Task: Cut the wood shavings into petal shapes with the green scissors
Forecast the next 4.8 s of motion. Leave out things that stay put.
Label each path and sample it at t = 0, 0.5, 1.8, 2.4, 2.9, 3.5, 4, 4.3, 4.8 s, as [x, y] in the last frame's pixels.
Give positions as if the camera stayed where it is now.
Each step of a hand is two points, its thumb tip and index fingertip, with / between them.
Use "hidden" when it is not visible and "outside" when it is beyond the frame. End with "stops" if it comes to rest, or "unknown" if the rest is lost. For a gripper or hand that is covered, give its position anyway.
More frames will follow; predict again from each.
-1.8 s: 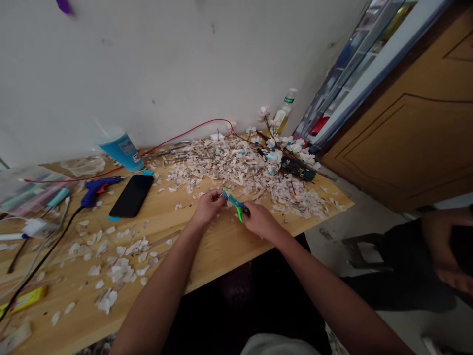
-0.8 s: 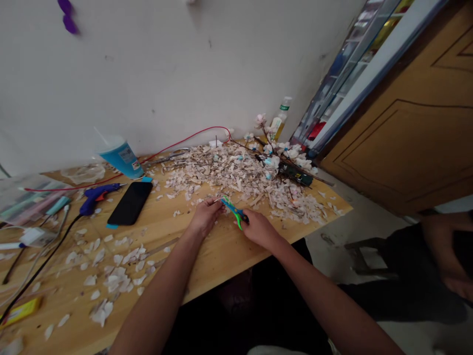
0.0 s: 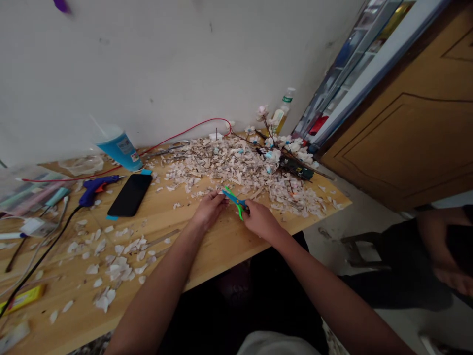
green and blue scissors: [236, 201] [238, 202] [249, 256] [250, 262] [248, 262] [248, 263] [249, 266] stops
pale wood shaving: [222, 193] [224, 195] [237, 249] [237, 256] [238, 256] [239, 258] [239, 259] [240, 259] [238, 255]
left hand: [227, 192]/[227, 196] [232, 197]/[230, 199] [245, 251]/[243, 251] [246, 259]/[243, 260] [245, 259]/[243, 259] [241, 259]/[240, 258] [242, 260]/[240, 257] [242, 259]/[242, 257] [242, 260]/[236, 253]
right hand: [244, 212]/[244, 212] [244, 213]/[245, 213] [257, 272]/[257, 269] [263, 277]/[261, 272] [263, 277]/[260, 272] [262, 277]/[259, 273] [263, 280]/[260, 275] [263, 282]/[262, 275] [260, 283]/[258, 280]

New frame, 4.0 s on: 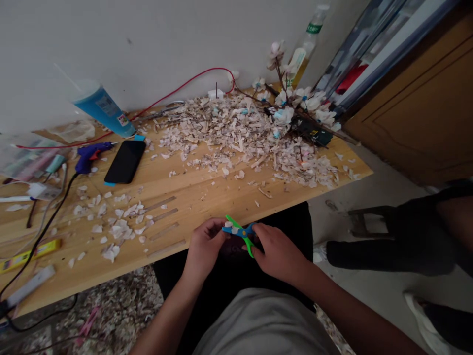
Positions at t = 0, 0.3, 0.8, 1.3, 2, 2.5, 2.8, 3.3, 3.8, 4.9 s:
green and blue scissors: [242, 233] [244, 234] [241, 234] [242, 239] [243, 238] [240, 247] [239, 250] [254, 228] [241, 230] [204, 205]
pale wood shaving: [231, 227] [232, 227] [230, 223] [235, 232] [237, 233] [232, 242] [231, 239] [238, 230] [232, 227] hidden
left hand: [232, 228]/[232, 225] [233, 227]/[233, 224] [232, 228]/[228, 221] [235, 232]/[231, 229] [233, 232]/[226, 227] [221, 249]/[217, 245] [218, 251]/[209, 249] [228, 263]/[234, 257] [222, 269]/[236, 263] [222, 251]/[230, 249]
right hand: [254, 246]/[253, 241] [255, 247]/[254, 241] [251, 248]/[250, 245] [248, 254]/[251, 251] [252, 252]/[255, 250] [250, 260]/[247, 256] [247, 257]/[241, 258] [261, 233]/[258, 227] [249, 241]/[245, 239] [219, 204]/[218, 205]

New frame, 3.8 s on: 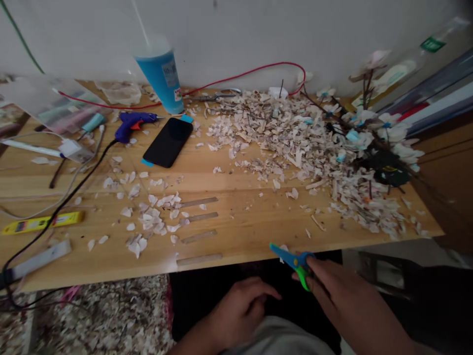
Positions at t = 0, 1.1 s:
green and blue scissors: [296, 261] [249, 215]
left hand: [265, 303]/[284, 300] [255, 271]/[262, 270]
right hand: [312, 282]/[301, 275] [273, 222]/[269, 221]

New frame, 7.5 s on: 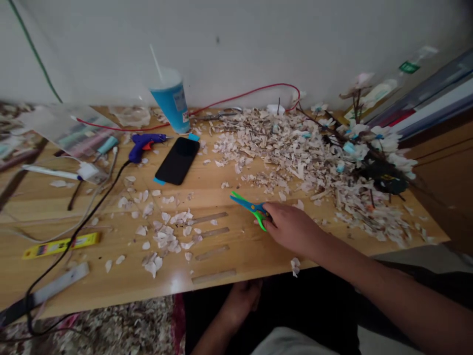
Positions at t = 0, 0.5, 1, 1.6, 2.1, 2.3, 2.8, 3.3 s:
green and blue scissors: [253, 208] [321, 265] [356, 315] [323, 317] [331, 268] [325, 246] hidden hidden
pale wood shaving: hidden hidden hidden hidden hidden hidden [339, 184] [329, 213]
left hand: [265, 279]/[263, 285] [294, 328]/[292, 302] [294, 318]/[314, 302] [346, 332]/[351, 321] [353, 272]/[360, 269] [345, 194]/[346, 187] [354, 178]/[337, 172] [344, 208]/[320, 198]
right hand: [264, 217]/[265, 218] [325, 268]/[293, 261] [354, 320]/[336, 298] [323, 329]/[310, 330] [336, 276]/[328, 265] [328, 245]/[320, 236] [323, 242]/[316, 234] unknown

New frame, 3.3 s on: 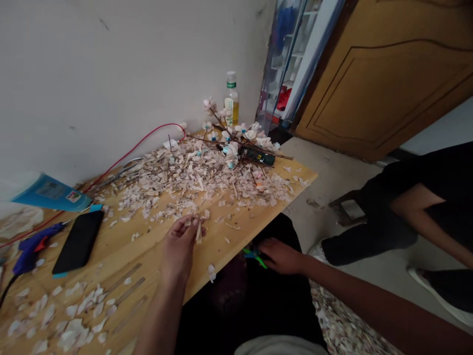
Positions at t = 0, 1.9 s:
pale wood shaving: [198, 228] [208, 213]
left hand: [199, 221]/[194, 218] [208, 222]/[206, 215]

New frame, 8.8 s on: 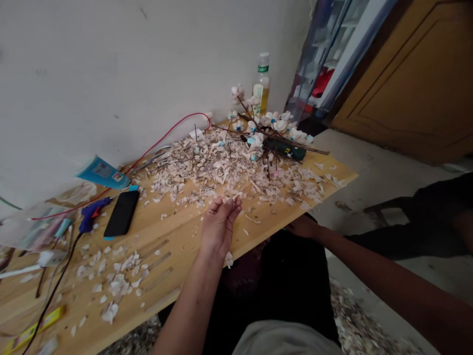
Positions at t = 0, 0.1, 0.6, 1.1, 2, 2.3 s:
green and blue scissors: hidden [280, 237] [251, 268] [243, 266] [245, 260] [245, 260]
pale wood shaving: [230, 198] [224, 205] [223, 233] [223, 236] [225, 243] [225, 242]
left hand: [235, 200]/[227, 201] [230, 208]/[223, 208] [229, 236]/[223, 234] [229, 241]/[224, 239] [234, 246]/[229, 245] [235, 247]/[230, 245]
right hand: [282, 227]/[279, 222] [286, 243]/[279, 235] [248, 289]/[253, 281] [241, 283]/[247, 280] [246, 278]/[249, 275] [247, 277]/[249, 277]

